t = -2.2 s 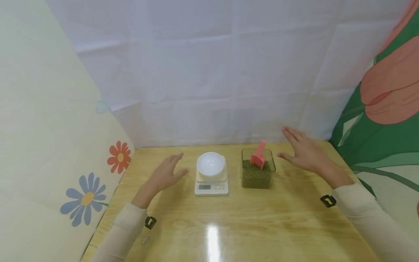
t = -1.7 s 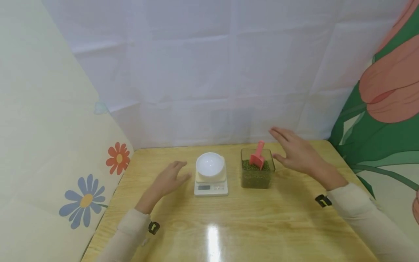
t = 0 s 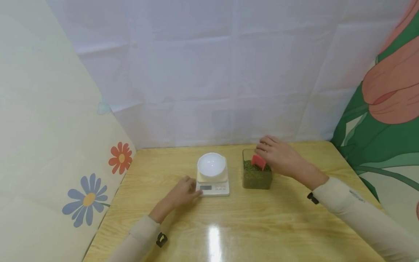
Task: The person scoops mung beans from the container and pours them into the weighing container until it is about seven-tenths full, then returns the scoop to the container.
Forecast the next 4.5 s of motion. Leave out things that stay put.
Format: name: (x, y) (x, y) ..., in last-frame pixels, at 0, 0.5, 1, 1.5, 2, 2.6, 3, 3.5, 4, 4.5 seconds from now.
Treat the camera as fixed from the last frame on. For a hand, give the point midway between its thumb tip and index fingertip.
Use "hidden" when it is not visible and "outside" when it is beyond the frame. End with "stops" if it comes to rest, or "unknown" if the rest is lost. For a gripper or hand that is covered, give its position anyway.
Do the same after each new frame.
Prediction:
right hand: (264, 153) (269, 156) (273, 157) (275, 156) (276, 156) (274, 160) (274, 161) (275, 161) (272, 161) (270, 160)

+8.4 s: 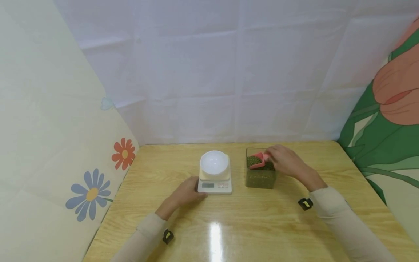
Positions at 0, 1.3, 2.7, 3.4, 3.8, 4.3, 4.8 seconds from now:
pink plastic scoop: (261, 159) (263, 157) (266, 153) (263, 149) (258, 147) (250, 145) (243, 144)
right hand: (269, 158) (273, 156) (278, 153) (276, 149) (270, 147) (262, 145) (254, 144)

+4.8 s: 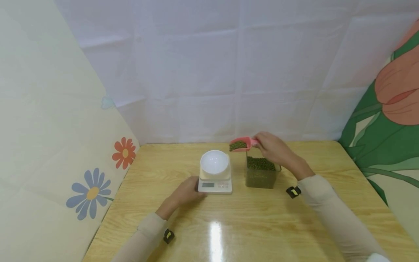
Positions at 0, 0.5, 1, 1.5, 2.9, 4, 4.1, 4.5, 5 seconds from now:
pink plastic scoop: (244, 144) (238, 143) (234, 143) (232, 144) (230, 150) stops
right hand: (255, 144) (249, 144) (246, 143) (244, 144) (240, 149) stops

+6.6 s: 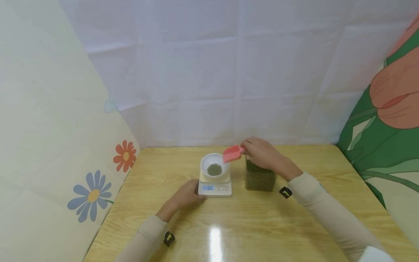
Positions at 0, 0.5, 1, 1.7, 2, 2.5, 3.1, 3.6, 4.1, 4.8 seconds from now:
pink plastic scoop: (234, 153) (239, 151) (247, 150) (259, 149) (264, 149) (267, 150) (270, 154) (269, 157) (269, 159) (267, 160)
right hand: (244, 152) (250, 150) (259, 149) (272, 147) (276, 147) (280, 149) (281, 154) (279, 155) (277, 158) (276, 161)

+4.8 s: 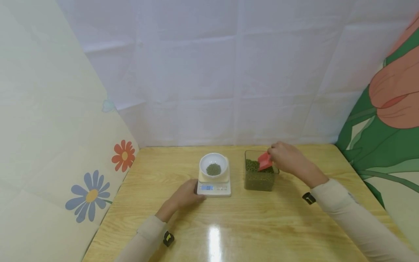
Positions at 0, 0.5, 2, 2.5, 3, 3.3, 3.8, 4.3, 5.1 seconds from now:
right hand: (275, 161) (272, 160) (269, 162) stops

